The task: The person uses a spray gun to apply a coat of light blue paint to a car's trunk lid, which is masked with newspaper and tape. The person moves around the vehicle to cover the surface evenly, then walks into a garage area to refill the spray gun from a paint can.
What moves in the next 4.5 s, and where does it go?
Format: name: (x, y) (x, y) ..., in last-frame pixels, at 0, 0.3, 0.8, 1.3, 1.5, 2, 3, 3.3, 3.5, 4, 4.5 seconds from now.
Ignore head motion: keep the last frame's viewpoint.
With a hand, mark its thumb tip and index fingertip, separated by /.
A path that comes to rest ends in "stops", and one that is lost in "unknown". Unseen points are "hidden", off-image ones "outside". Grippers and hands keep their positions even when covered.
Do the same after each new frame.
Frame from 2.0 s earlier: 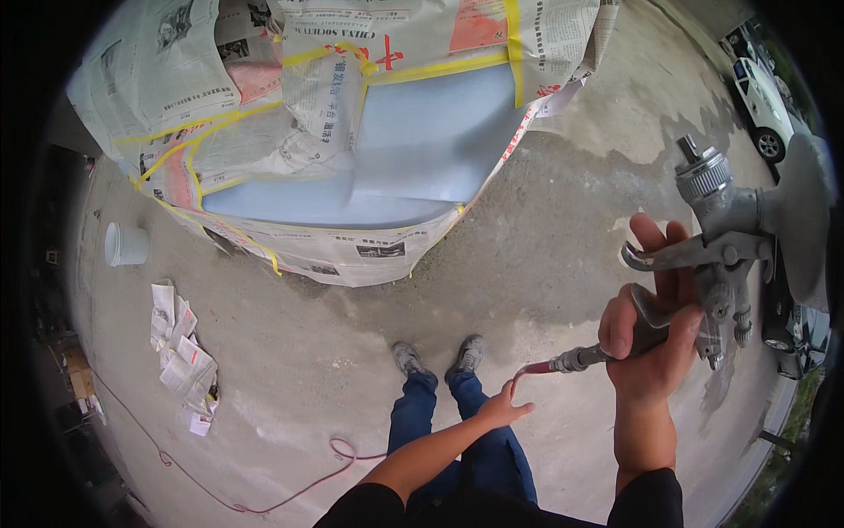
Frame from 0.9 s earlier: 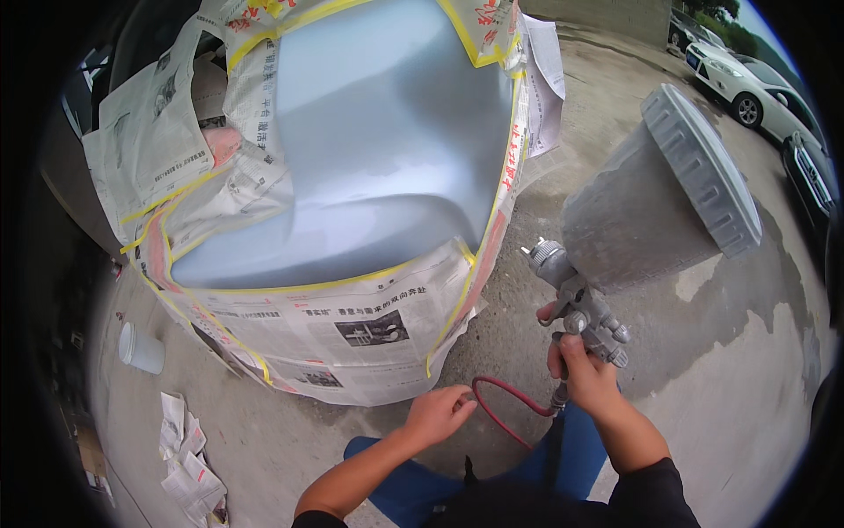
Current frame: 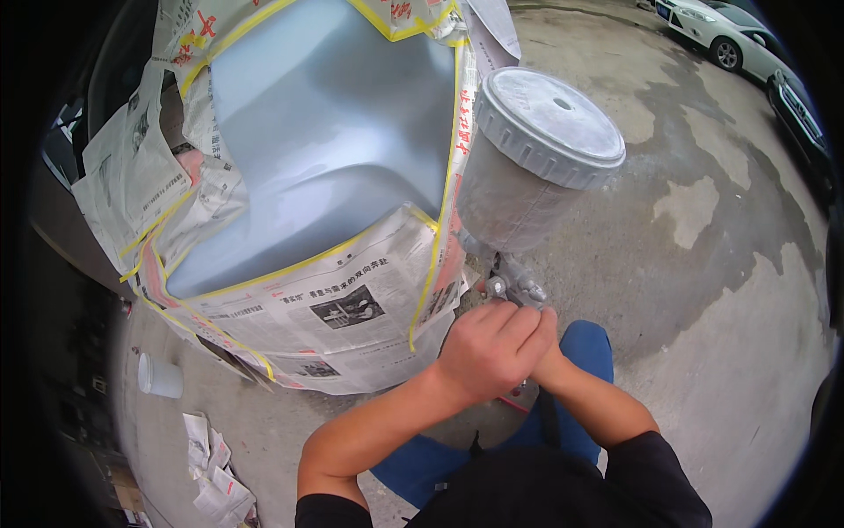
grey spray gun with paint cup: (521, 211) (506, 222) (501, 225) (508, 208) (512, 194) (515, 187) (517, 198) (519, 199) (521, 197) (515, 195) (534, 178)
red air hose: (517, 404) (512, 403) (524, 393) (497, 353) (506, 339) (514, 323) (477, 323) (470, 329) (469, 330) (465, 335) (478, 330)
left hand: (528, 335)/(542, 316) (528, 333)/(540, 317) (526, 332)/(539, 317) (400, 404)/(396, 387) (378, 450)/(364, 430) (384, 458)/(347, 449) (392, 454)/(349, 451) stops
right hand: (483, 327)/(478, 306) (483, 323)/(483, 306) (485, 325)/(485, 291) (502, 277)/(485, 271) (498, 264)/(481, 257) (506, 254)/(490, 249) (501, 272)/(485, 265) (501, 270)/(485, 266) (501, 269)/(485, 265) (499, 270)/(484, 252) (517, 242)/(506, 232)

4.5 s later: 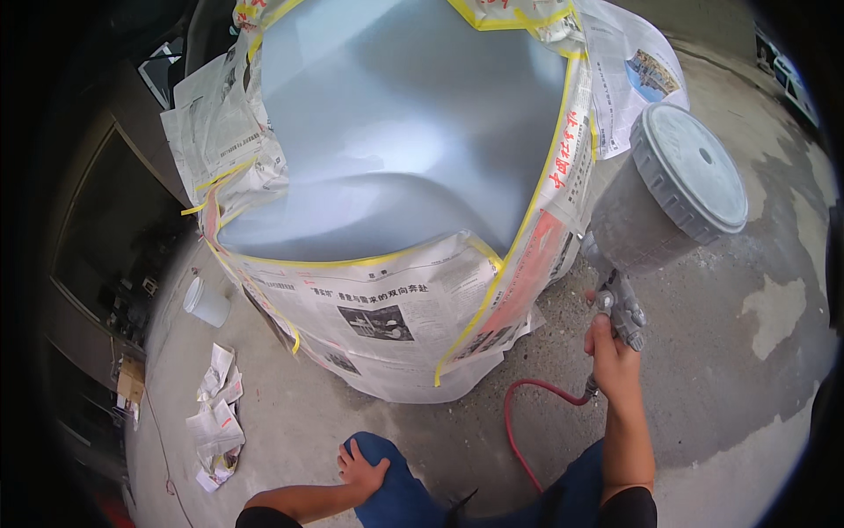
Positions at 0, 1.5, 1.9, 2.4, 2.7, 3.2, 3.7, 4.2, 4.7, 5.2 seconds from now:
grey spray gun with paint cup: (641, 238) (565, 209) (596, 172) (563, 168) (587, 158) (568, 240) (600, 258) (519, 224) (357, 228) (440, 221)
red air hose: (510, 400) (548, 393) (559, 387) (544, 393) (547, 389) (504, 401) (491, 400) (419, 411) (349, 426) (349, 385)
right hand: (596, 314)/(589, 296) (578, 309)/(570, 288) (593, 266)/(589, 243) (569, 293)/(551, 290) (578, 273)/(571, 265) (527, 348)/(524, 321) (550, 348)/(548, 327) (446, 370)/(459, 330) (338, 360)/(355, 320) (368, 357)/(392, 313)

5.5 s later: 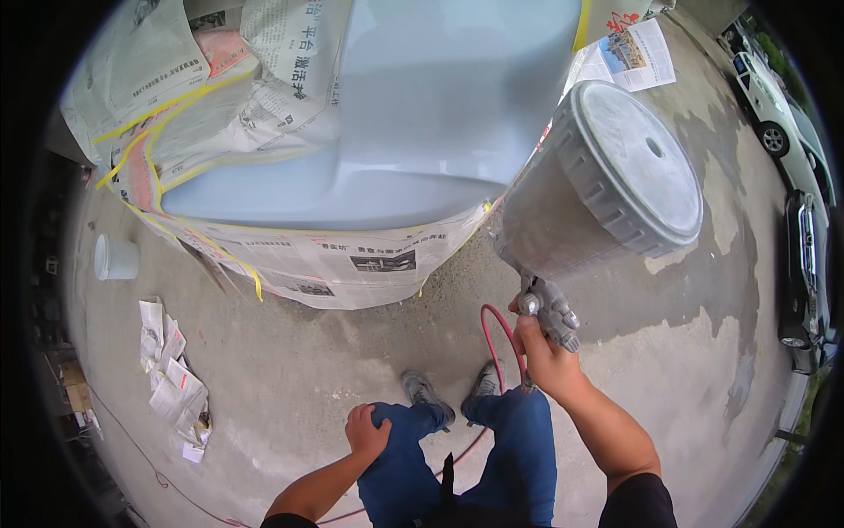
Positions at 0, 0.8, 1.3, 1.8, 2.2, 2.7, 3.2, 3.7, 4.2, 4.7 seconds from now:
grey spray gun with paint cup: (567, 231) (365, 225) (280, 212) (219, 204) (182, 196) (191, 164) (239, 144) (302, 145) (351, 147) (292, 125)
red air hose: (488, 333) (306, 370) (253, 405) (198, 431) (176, 421) (193, 385) (220, 363) (253, 358) (268, 358) (266, 370)
left hand: (383, 422)/(369, 408) (321, 473)/(310, 453) (314, 470)/(304, 452) (313, 470)/(304, 454) (312, 469)/(304, 453) (313, 467)/(304, 451) stops
right hand: (522, 318)/(526, 283) (316, 321)/(322, 315) (250, 314)/(265, 294) (206, 299)/(219, 271) (177, 284)/(190, 258) (186, 256)/(200, 266) (223, 259)/(235, 269) (271, 275)/(286, 282) (304, 304)/(331, 264) (286, 268)/(316, 231)

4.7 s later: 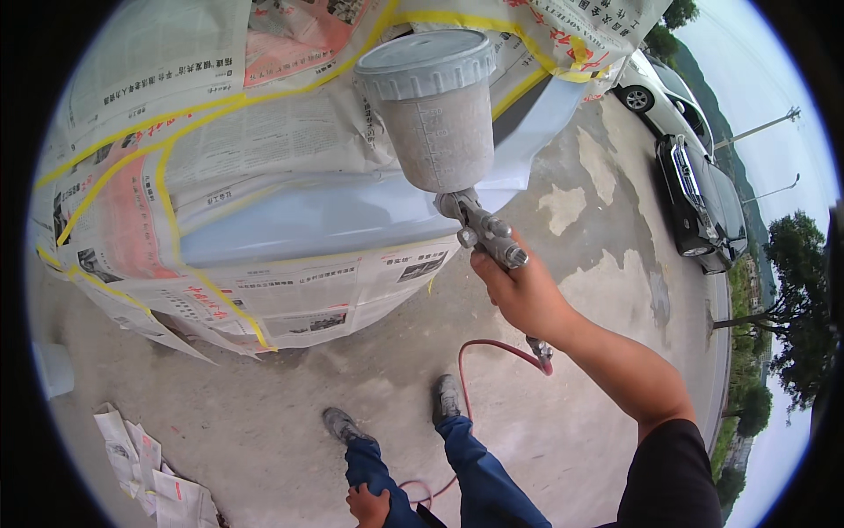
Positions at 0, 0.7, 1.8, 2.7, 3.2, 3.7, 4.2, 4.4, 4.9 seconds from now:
grey spray gun with paint cup: (446, 156) (571, 118) (659, 114) (631, 140) (621, 152) (583, 172) (599, 179) (585, 189) (530, 212)
red air hose: (463, 356) (472, 354) (540, 320) (581, 308) (558, 308) (560, 313) (536, 312) (536, 313) (528, 325)
left hand: (386, 492)/(364, 486) (387, 487)/(363, 482) (393, 479)/(369, 475) (404, 485)/(380, 481) (412, 486)/(386, 481) stops
right hand: (476, 261)/(477, 233) (562, 232)/(555, 222) (632, 188)/(612, 194) (613, 217)/(593, 221) (598, 208)/(582, 217) (569, 249)/(554, 244) (575, 233)/(562, 240) (566, 247)/(552, 252) (527, 286)/(517, 261)

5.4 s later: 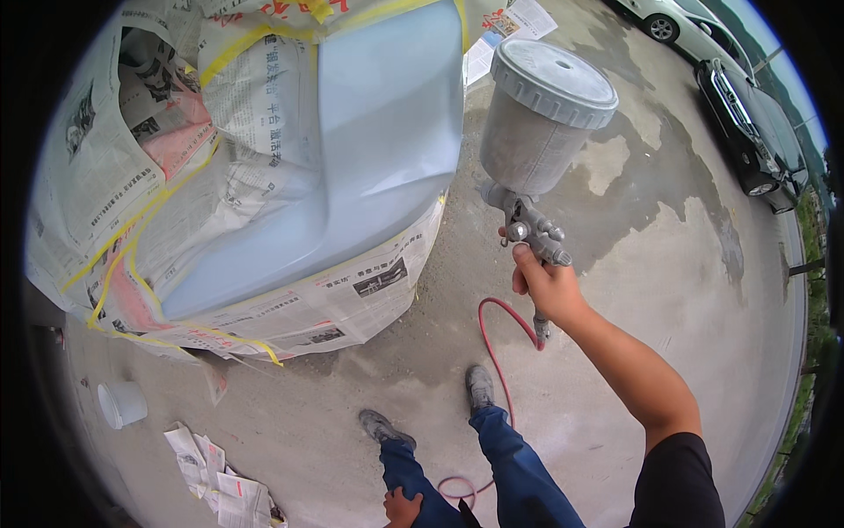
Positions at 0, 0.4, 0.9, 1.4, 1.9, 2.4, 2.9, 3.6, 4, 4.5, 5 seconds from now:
grey spray gun with paint cup: (530, 161) (573, 75) (523, 41) (540, 61) (551, 57) (506, 37) (495, 35) (493, 46) (515, 55) (553, 169) (354, 502)
red air hose: (484, 327) (558, 331) (568, 289) (584, 275) (591, 243) (580, 182) (584, 148) (580, 129) (593, 164) (559, 385) outside
left hand: (421, 494)/(400, 488) (418, 513)/(410, 516) (447, 515)/(442, 521) (456, 490)/(451, 492) (456, 445)/(452, 452) (463, 420)/(459, 432) (515, 423)/(511, 434) (586, 409)/(583, 421) (592, 423)/(588, 431) (542, 471)/(536, 470) outside
right hand: (519, 244)/(506, 239) (563, 167)/(526, 169) (538, 127)/(526, 130) (571, 146)/(550, 145) (561, 109)/(548, 115) (527, 83)/(513, 85) (527, 79)/(510, 83) (526, 85)/(513, 92) (538, 95)/(525, 97) (585, 245)/(571, 241) (427, 501)/(391, 494)

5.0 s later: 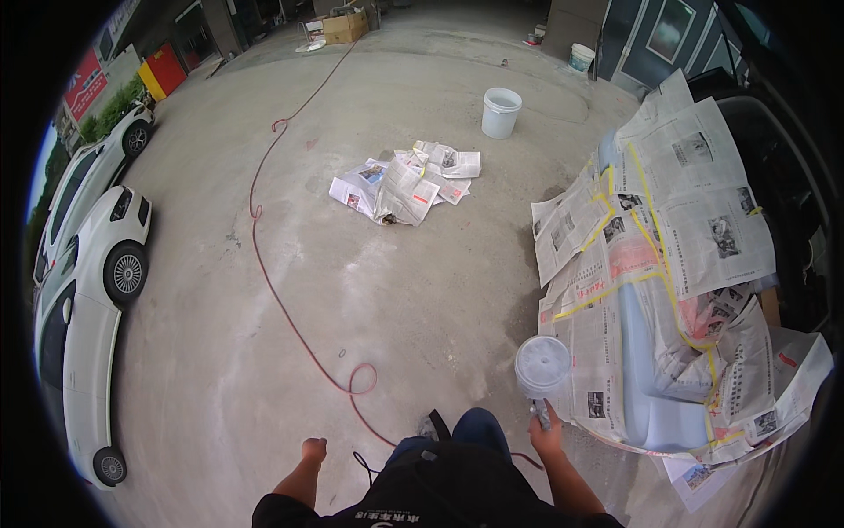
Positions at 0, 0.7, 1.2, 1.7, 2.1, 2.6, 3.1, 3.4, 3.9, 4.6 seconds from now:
grey spray gun with paint cup: (542, 379) (495, 86) (509, 24) (528, 26) (560, 28) (592, 49) (618, 39) (638, 54) (664, 97) (681, 132)
red air hose: (389, 441) (512, 185) (474, 63) (498, 42) (541, 28) (561, 39) (580, 49) (593, 77) (642, 85) hidden
left hand: (326, 439)/(326, 443) (492, 165)/(500, 176) (470, 65)/(476, 72) (489, 51)/(494, 58) (526, 41)/(527, 46) (554, 51)/(553, 54) (581, 57)/(580, 60) (585, 84)/(583, 85) (606, 76)/(606, 76) (664, 99)/(664, 101)
right hand: (537, 419)/(542, 401) (497, 120)/(498, 110) (485, 41)/(484, 39) (505, 36)/(505, 37) (541, 33)/(541, 34) (570, 48)/(569, 48) (601, 41)/(604, 42) (623, 56)/(629, 57) (650, 91)/(656, 93) (669, 119)/(670, 122)

